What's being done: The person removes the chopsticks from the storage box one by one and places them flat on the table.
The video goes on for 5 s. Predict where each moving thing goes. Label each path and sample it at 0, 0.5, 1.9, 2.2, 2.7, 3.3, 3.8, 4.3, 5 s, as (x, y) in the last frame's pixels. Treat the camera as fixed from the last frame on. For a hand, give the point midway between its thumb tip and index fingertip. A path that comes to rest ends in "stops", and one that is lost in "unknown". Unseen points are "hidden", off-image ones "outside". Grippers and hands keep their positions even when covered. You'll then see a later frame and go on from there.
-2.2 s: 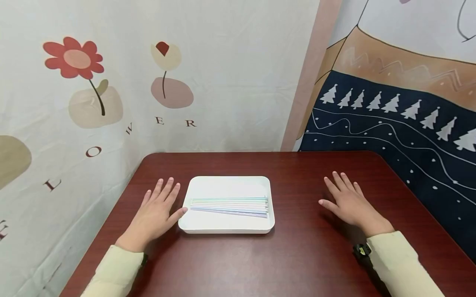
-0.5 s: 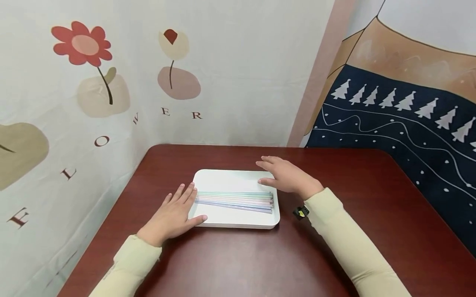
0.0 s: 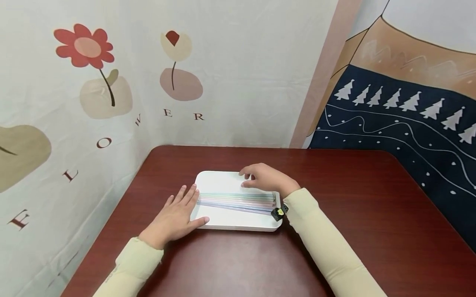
cream chopstick: (236, 192) (236, 192) (235, 191) (236, 190) (235, 190) (235, 189) (235, 188) (236, 184) (253, 173)
right hand: (234, 182) (227, 190) (229, 191) (228, 191) (226, 191) (226, 191) (227, 189) (228, 185) (245, 174)

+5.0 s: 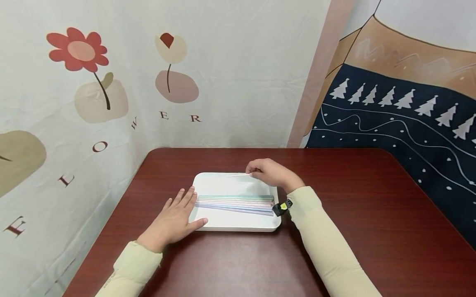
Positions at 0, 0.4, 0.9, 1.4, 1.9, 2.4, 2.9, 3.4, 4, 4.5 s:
cream chopstick: (251, 173) (283, 171) (315, 173) (320, 174) stops
right hand: (243, 175) (274, 171) (308, 174) (314, 174) (313, 176) (300, 170) (270, 166) (243, 174) (224, 192) (225, 195)

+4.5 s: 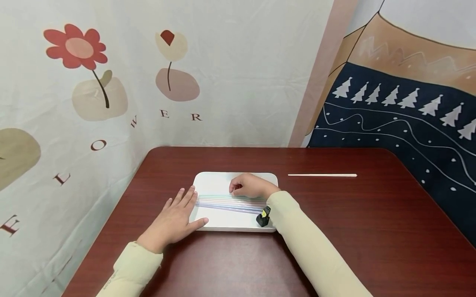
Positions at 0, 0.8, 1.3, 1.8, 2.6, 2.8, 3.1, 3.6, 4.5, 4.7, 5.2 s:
light blue chopstick: (234, 196) (234, 194) (233, 193) (233, 191) (238, 181) (247, 178) (272, 173) (309, 175) (325, 181) stops
right hand: (225, 195) (225, 195) (225, 194) (225, 192) (229, 182) (239, 179) (264, 174) (300, 175) (315, 181) stops

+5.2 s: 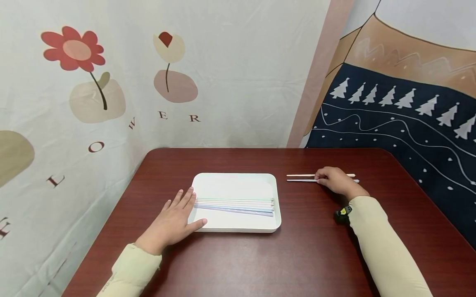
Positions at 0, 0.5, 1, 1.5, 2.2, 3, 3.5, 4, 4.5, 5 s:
right hand: (312, 182) (313, 180) (312, 181) (311, 181) (291, 171) (255, 172) (235, 180) (224, 191) (225, 198) (225, 198)

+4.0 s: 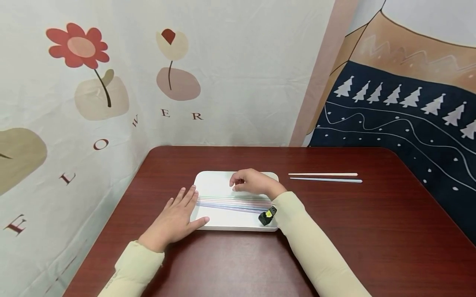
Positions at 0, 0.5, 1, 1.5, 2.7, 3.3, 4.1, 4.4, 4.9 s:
pale green chopstick: (235, 197) (235, 197) (235, 197) (235, 195) (235, 187) (249, 179) (297, 175) (311, 175) (326, 181)
right hand: (226, 189) (227, 196) (228, 196) (227, 195) (228, 188) (242, 180) (290, 175) (304, 176) (316, 182)

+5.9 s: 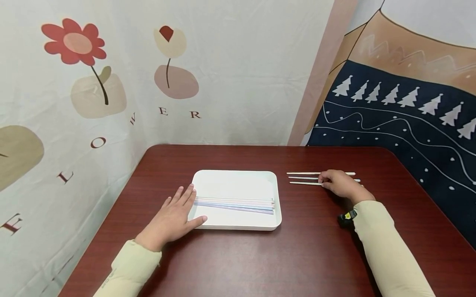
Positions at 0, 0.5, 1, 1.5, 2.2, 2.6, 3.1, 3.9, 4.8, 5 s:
pale green chopstick: (234, 198) (234, 198) (234, 198) (234, 198) (234, 198) (234, 198) (234, 198) (234, 194) (238, 185) (243, 181)
right hand: (316, 185) (316, 184) (297, 175) (259, 173) (231, 189) (227, 197) (228, 197) (228, 195) (231, 186) (235, 182)

